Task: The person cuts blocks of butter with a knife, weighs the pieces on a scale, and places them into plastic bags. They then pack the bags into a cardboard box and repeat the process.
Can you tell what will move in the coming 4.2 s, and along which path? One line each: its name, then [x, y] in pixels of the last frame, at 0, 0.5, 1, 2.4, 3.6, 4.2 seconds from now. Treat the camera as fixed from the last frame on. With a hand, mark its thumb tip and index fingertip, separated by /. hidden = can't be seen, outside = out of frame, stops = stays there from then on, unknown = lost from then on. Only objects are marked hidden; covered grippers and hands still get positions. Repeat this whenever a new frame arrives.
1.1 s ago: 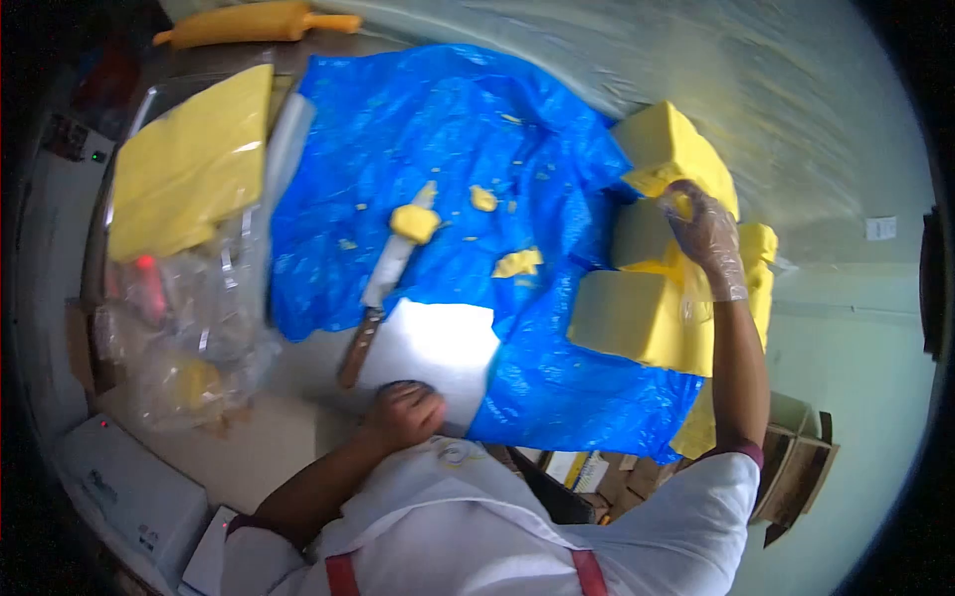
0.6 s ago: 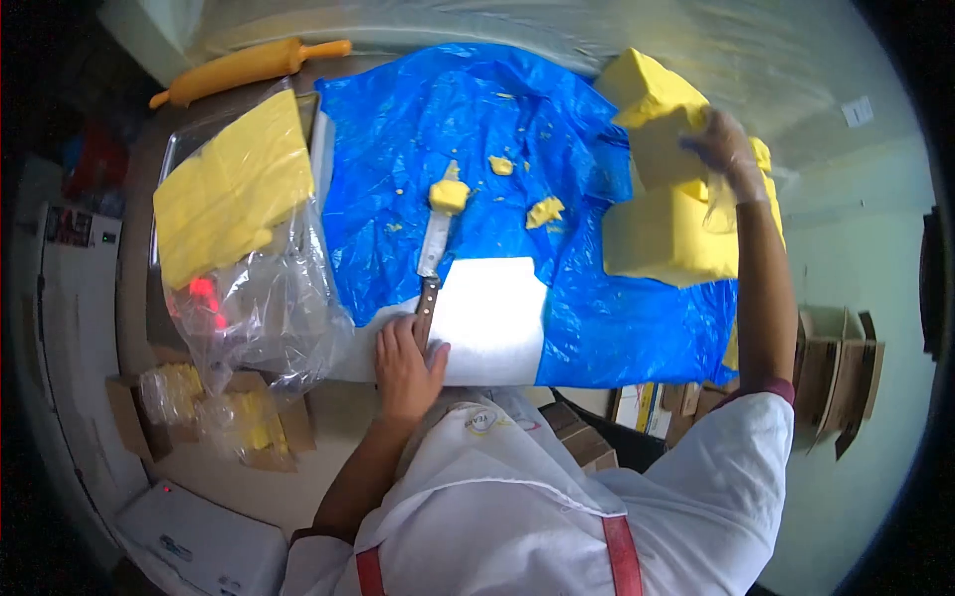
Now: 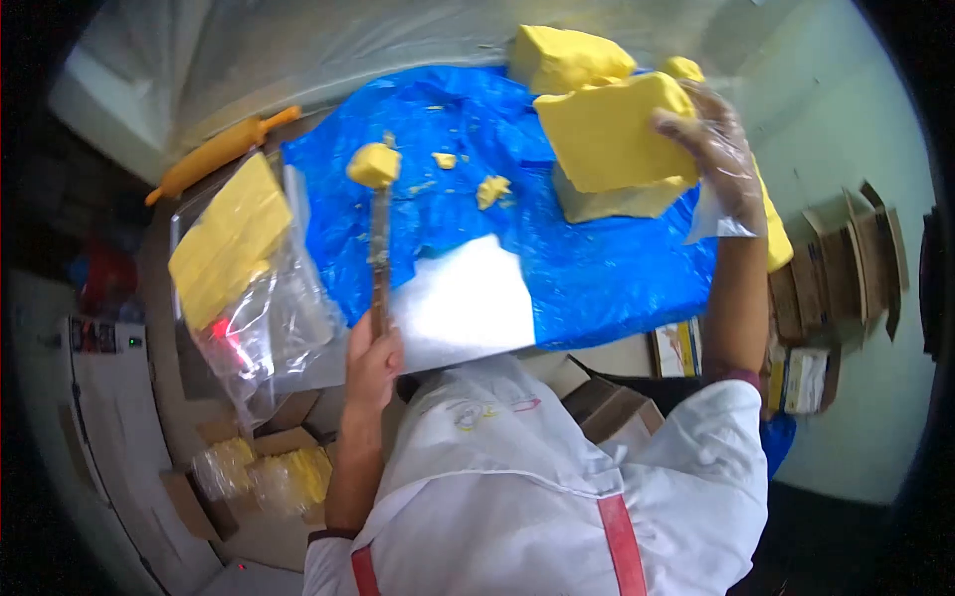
wooden-handled knife: [380, 253] [412, 235] [419, 235] [382, 272] [358, 285] [310, 347]
thick butter slab: [615, 134] [617, 249] [624, 240] stops
small butter cube: [375, 165] [413, 163] [430, 177] [377, 224] [352, 226] [294, 286]
blue plastic sheet: [433, 179] [433, 179] [433, 179] [433, 179] [433, 179] [428, 226]
left hand: [395, 332]/[392, 322] [435, 300]/[435, 310] [451, 310]/[448, 320] [413, 330]/[412, 338] [401, 364]/[404, 372] [334, 438]/[337, 440]
right hand: [660, 116]/[666, 88] [644, 242]/[639, 206] [489, 196]/[488, 176] [598, 46]/[603, 30] [474, 194]/[493, 156] [403, 272]/[403, 241]

